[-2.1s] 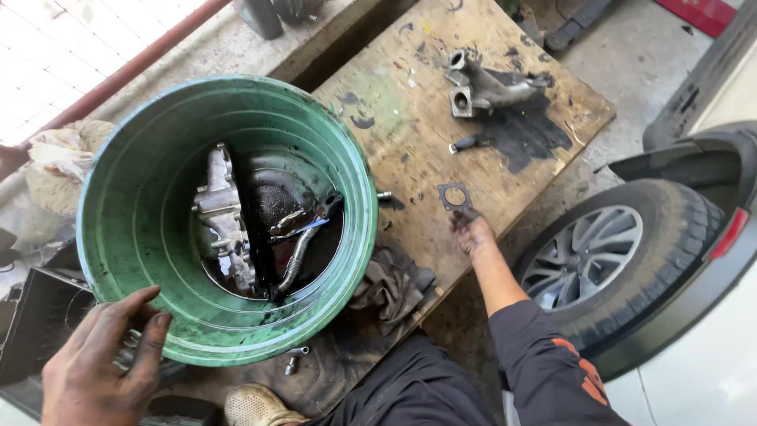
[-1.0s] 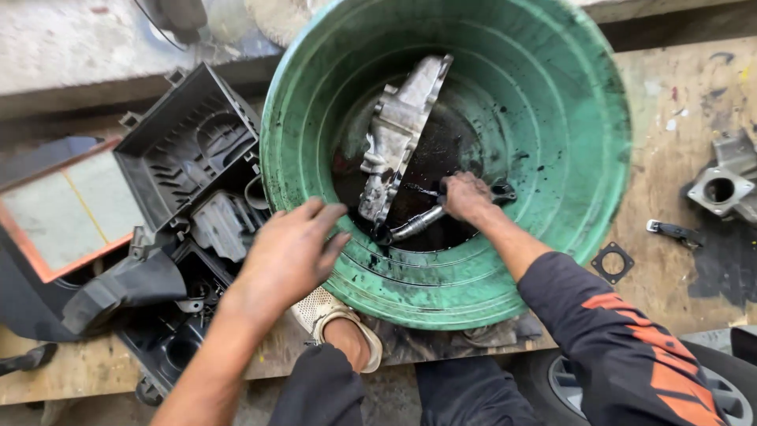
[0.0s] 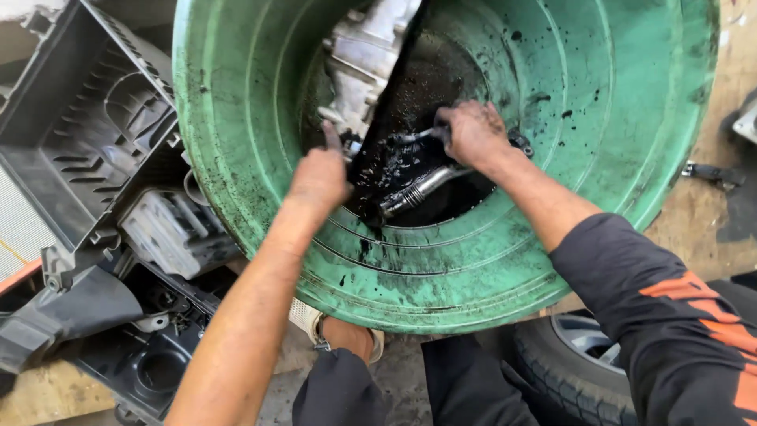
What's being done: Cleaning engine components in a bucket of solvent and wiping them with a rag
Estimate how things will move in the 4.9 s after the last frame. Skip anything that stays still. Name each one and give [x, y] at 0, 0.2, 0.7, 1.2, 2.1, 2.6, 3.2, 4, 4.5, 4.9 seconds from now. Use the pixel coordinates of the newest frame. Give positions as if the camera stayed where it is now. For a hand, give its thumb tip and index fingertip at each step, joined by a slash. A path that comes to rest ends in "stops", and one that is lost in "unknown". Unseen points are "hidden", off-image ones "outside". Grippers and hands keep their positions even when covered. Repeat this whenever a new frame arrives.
cast aluminium manifold cover: [369, 65] [365, 64] [369, 59] [369, 62] [368, 59] [369, 52] [362, 54] [347, 65] [355, 67] [351, 72]
blue and white toothbrush: [420, 135] [390, 167] [396, 116] [384, 142] [423, 81] [372, 157] [362, 191] [371, 185] [363, 192] [376, 177]
left hand: [351, 191]/[327, 126] [342, 192]/[318, 126] [336, 181]/[318, 127] [331, 185]/[316, 130] [332, 183]/[318, 130] [329, 176]/[317, 125] [330, 174]/[318, 123] [341, 188]/[317, 135] [343, 194]/[319, 145] [346, 194]/[318, 142]
right hand: [447, 145]/[439, 124] [413, 172]/[406, 157] [412, 123]/[408, 119] [400, 155]/[394, 150] [425, 85]/[425, 83] [395, 174]/[380, 154] [363, 190]/[359, 184] [392, 200]/[381, 177] [370, 201]/[365, 189] [383, 200]/[377, 181]

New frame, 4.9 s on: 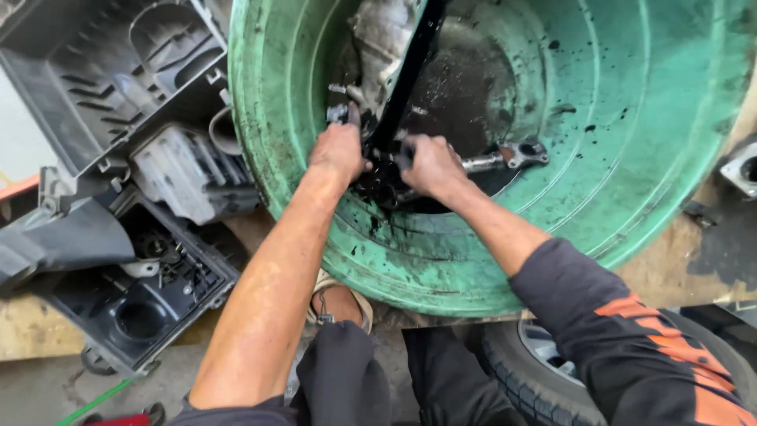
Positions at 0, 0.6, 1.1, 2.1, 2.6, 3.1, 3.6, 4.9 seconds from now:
cast aluminium manifold cover: [393, 45] [391, 45] [407, 52] [390, 47] [395, 48] stops
blue and white toothbrush: [395, 157] [423, 162] [408, 170] [375, 176] [389, 161] [389, 153] [390, 153] [389, 147]
left hand: [368, 168]/[347, 110] [367, 166]/[347, 112] [356, 149]/[356, 140] [343, 144]/[347, 146] [353, 147]/[356, 150] [356, 148]/[361, 153] [355, 148]/[361, 151] [354, 154]/[356, 151]
right hand: [399, 181]/[395, 161] [442, 177]/[436, 152] [414, 174]/[409, 162] [387, 193]/[378, 175] [411, 172]/[398, 156] [416, 179]/[403, 164] [408, 173]/[401, 166] [412, 165]/[407, 162]

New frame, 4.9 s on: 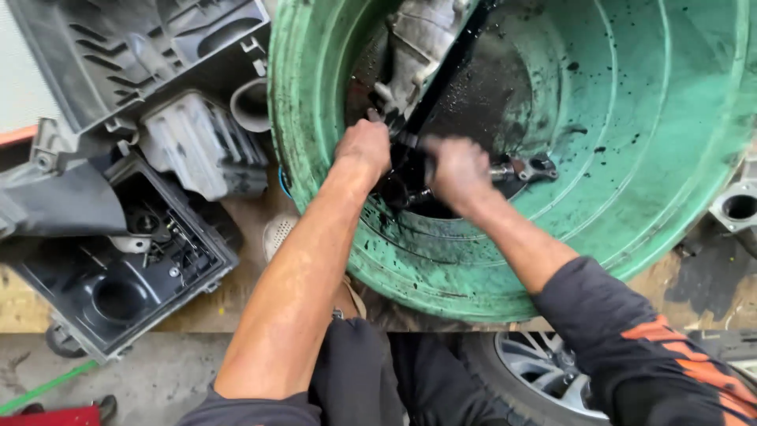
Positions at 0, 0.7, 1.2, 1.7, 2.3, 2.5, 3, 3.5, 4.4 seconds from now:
blue and white toothbrush: [409, 140] [411, 139] [468, 145] [418, 170] [393, 175] [392, 169] stops
left hand: [373, 143]/[373, 141] [373, 143]/[371, 140] [371, 139]/[371, 140] [372, 140]/[373, 139] [374, 142]/[373, 138] [371, 142]/[371, 139] [371, 139]/[369, 137] [376, 147]/[367, 108] [370, 134]/[367, 132]
right hand: [431, 161]/[425, 158] [431, 163]/[424, 154] [476, 164]/[479, 144] [434, 187]/[429, 180] [389, 181]/[383, 172] [408, 190]/[402, 167] [409, 186]/[398, 178] [404, 185]/[398, 162] [412, 198]/[404, 168]

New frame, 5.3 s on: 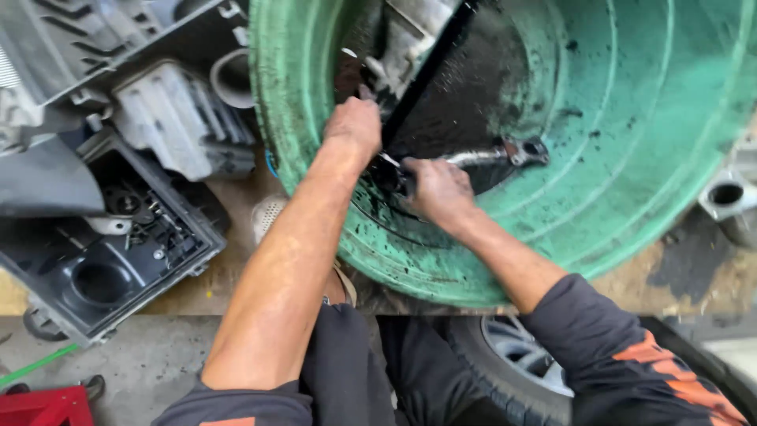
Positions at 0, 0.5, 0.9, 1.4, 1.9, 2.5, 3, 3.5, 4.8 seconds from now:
cast aluminium manifold cover: [421, 33] [432, 24] [420, 33] [427, 20] [417, 31] [423, 32] [427, 21] [424, 32] [432, 21]
blue and white toothbrush: [394, 162] [390, 155] [399, 160] [432, 149] [406, 121] [404, 129] [395, 153] [394, 164] [412, 121]
left hand: [363, 120]/[365, 124] [371, 118]/[365, 101] [366, 123]/[367, 125] [371, 125]/[368, 125] [363, 129]/[365, 131] [374, 121]/[366, 102] [371, 121]/[372, 120] [367, 117]/[366, 112] [370, 122]/[369, 121]
right hand: [410, 197]/[402, 168] [400, 178]/[393, 149] [419, 186]/[413, 152] [455, 164]/[442, 148] [425, 148]/[414, 134] [422, 156]/[410, 141] [407, 175]/[400, 149] [404, 170]/[397, 162] [438, 145]/[431, 136]

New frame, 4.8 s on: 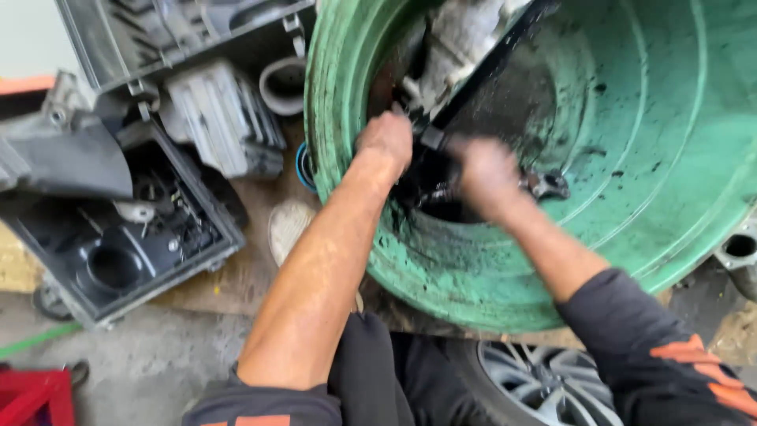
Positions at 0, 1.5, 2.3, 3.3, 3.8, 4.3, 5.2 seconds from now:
blue and white toothbrush: [438, 140] [423, 150] [453, 161] [418, 167] [490, 85] [421, 167] [485, 81]
left hand: [397, 137]/[395, 136] [395, 139]/[387, 122] [398, 132]/[392, 112] [389, 148]/[383, 159] [401, 167]/[390, 117] [402, 161]/[389, 118] [395, 144]/[391, 122]
right hand: [461, 165]/[454, 156] [441, 183]/[432, 162] [459, 184]/[451, 167] [425, 175]/[420, 194] [490, 131]/[485, 106] [437, 189]/[428, 188] [500, 115]/[491, 111]

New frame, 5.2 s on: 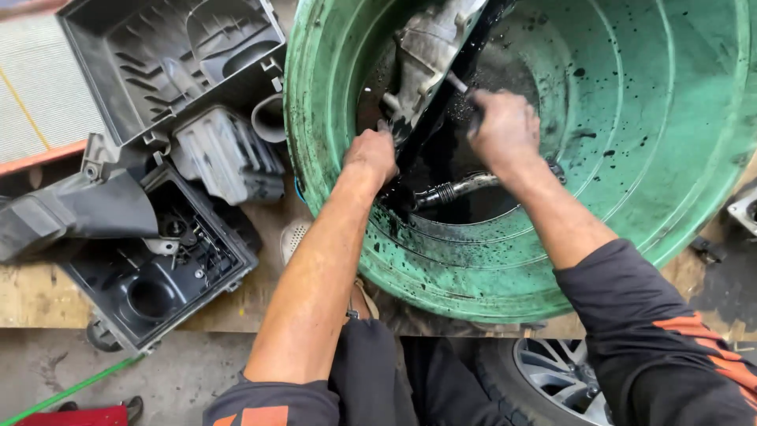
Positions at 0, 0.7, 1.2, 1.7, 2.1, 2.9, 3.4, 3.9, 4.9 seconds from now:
cast aluminium manifold cover: [435, 50] [441, 49] [476, 75] [472, 65] [478, 74] [470, 58] [471, 61] [466, 63] [457, 62]
blue and white toothbrush: [461, 85] [500, 149] [520, 126] stops
left hand: [384, 156]/[380, 136] [392, 158]/[382, 142] [389, 144]/[382, 135] stops
right hand: [481, 114]/[472, 112] [522, 172]/[511, 160] [464, 147]/[470, 142] [456, 143]/[450, 122] [422, 172]/[426, 146] [475, 172]/[482, 149] [460, 155]/[455, 140] [444, 156]/[436, 139] [411, 195]/[400, 189]

